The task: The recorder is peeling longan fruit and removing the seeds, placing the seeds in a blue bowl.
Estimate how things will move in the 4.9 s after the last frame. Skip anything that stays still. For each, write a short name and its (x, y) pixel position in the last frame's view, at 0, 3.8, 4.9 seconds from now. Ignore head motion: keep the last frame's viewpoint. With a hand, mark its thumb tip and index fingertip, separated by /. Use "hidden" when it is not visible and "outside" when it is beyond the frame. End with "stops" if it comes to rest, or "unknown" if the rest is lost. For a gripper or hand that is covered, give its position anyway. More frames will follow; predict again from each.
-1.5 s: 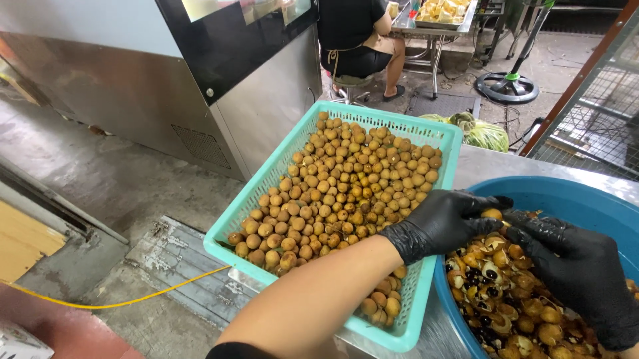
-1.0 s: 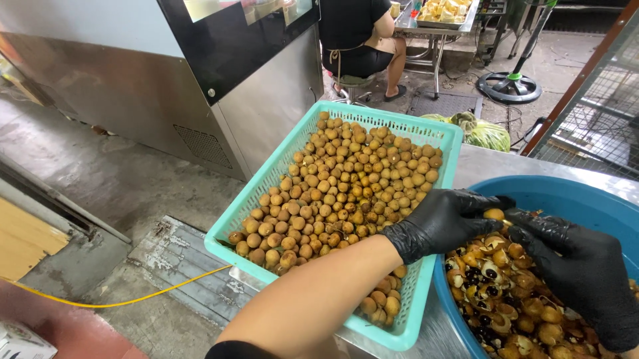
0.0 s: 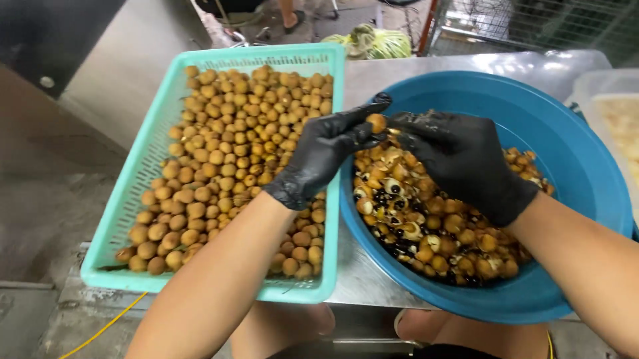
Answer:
small wooden-handled pitting tool: (396, 132) hidden (351, 90)
brown longan fruit: hidden (305, 159) (340, 87)
left hand: (369, 127)/(382, 105) (338, 156)/(348, 121) (343, 100)/(344, 71)

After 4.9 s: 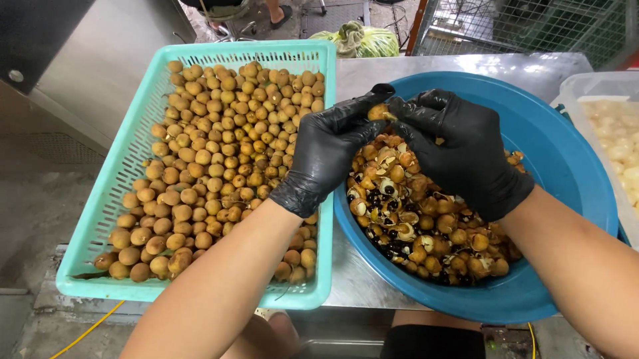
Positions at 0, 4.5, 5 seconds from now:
brown longan fruit: (378, 113) hidden (392, 112)
left hand: (382, 129)/(384, 93) (396, 121)/(395, 115) (391, 125)/(390, 107)

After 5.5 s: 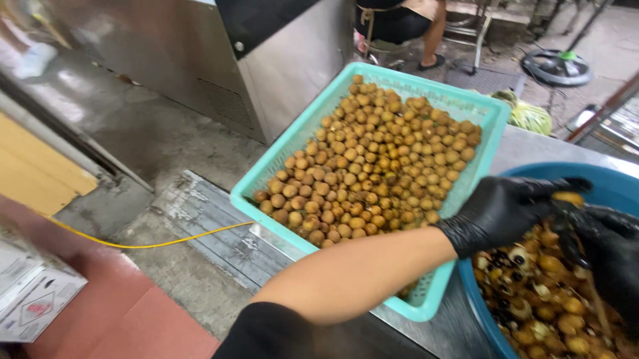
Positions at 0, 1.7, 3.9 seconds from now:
small wooden-handled pitting tool: (589, 274) (571, 216) (592, 225)
brown longan fruit: (567, 199) (552, 210) (552, 206)
left hand: (559, 205)/(571, 184) (551, 216)/(569, 195) (554, 209)/(572, 176)
right hand: (582, 222)/(565, 225) (576, 228)/(568, 234) (562, 238)/(570, 211)

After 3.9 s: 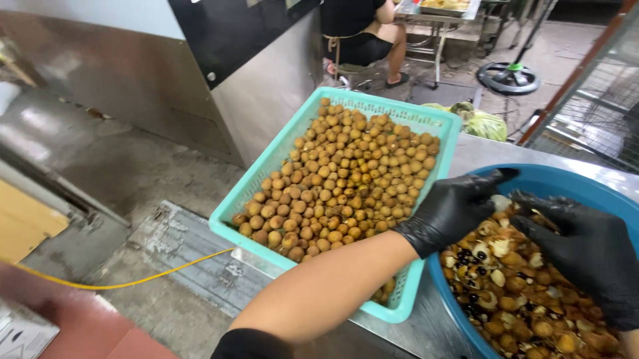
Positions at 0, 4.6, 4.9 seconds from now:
small wooden-handled pitting tool: (539, 216) (525, 194) (491, 188)
left hand: (504, 205)/(514, 175) (418, 180)/(431, 171) (427, 178)/(439, 156)
right hand: (517, 231)/(521, 206) (548, 211)/(535, 193) (503, 204)/(497, 185)

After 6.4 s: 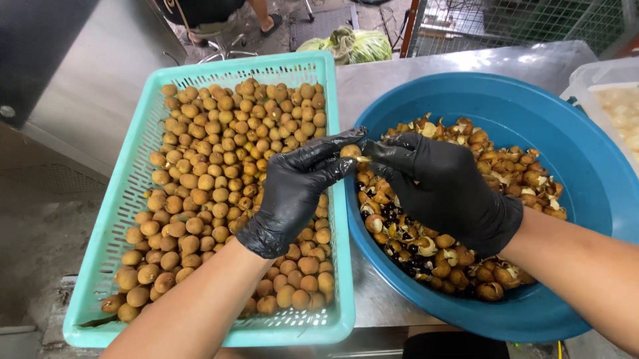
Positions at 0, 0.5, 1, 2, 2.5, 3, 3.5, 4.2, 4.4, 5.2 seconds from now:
small wooden-handled pitting tool: (367, 161) (384, 166) (378, 161) (378, 170) hidden hidden hidden (401, 164) (379, 170) (428, 166)
brown longan fruit: (350, 153) (353, 159) (358, 158) (353, 160) (368, 167) (354, 158) (357, 156) (355, 159) (356, 164) (361, 166)
left hand: (352, 168)/(356, 137) (359, 169)/(355, 133) (357, 166)/(356, 128) (353, 169)/(355, 143) (364, 179)/(367, 151) (363, 172)/(354, 135) (360, 171)/(348, 141) (354, 177)/(354, 145) (354, 178)/(358, 148) (345, 169)/(358, 155)
right hand: (380, 170)/(371, 152) (392, 178)/(378, 148) (391, 174)/(373, 145) (383, 177)/(376, 160) (391, 185)/(380, 162) (394, 175)/(381, 157) (409, 165)/(383, 141) (393, 180)/(375, 157) (387, 182)/(375, 156) (399, 199)/(374, 163)

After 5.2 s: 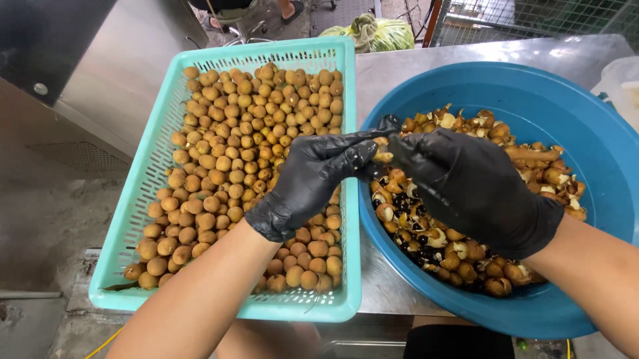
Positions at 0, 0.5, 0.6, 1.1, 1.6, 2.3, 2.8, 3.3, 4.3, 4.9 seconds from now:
small wooden-handled pitting tool: (449, 154) (448, 163) (405, 165) hidden hidden (402, 151) (395, 156) (397, 157) (401, 159) (401, 153)
left hand: (365, 153)/(378, 140) (378, 166)/(385, 135) (381, 171)/(381, 143) (383, 162)/(385, 134) (377, 161)/(386, 134) (376, 156)/(384, 125) (378, 159)/(386, 134) (379, 172)/(392, 137) (381, 165)/(383, 127) (377, 165)/(382, 129)
right hand: (417, 186)/(395, 148) (419, 181)/(399, 148) (412, 173)/(401, 152) (414, 166)/(404, 147) (411, 167)/(398, 147) (409, 161)/(398, 145) (395, 166)/(391, 154) (407, 176)/(409, 172) (394, 180)/(398, 157) (386, 177)/(387, 147)

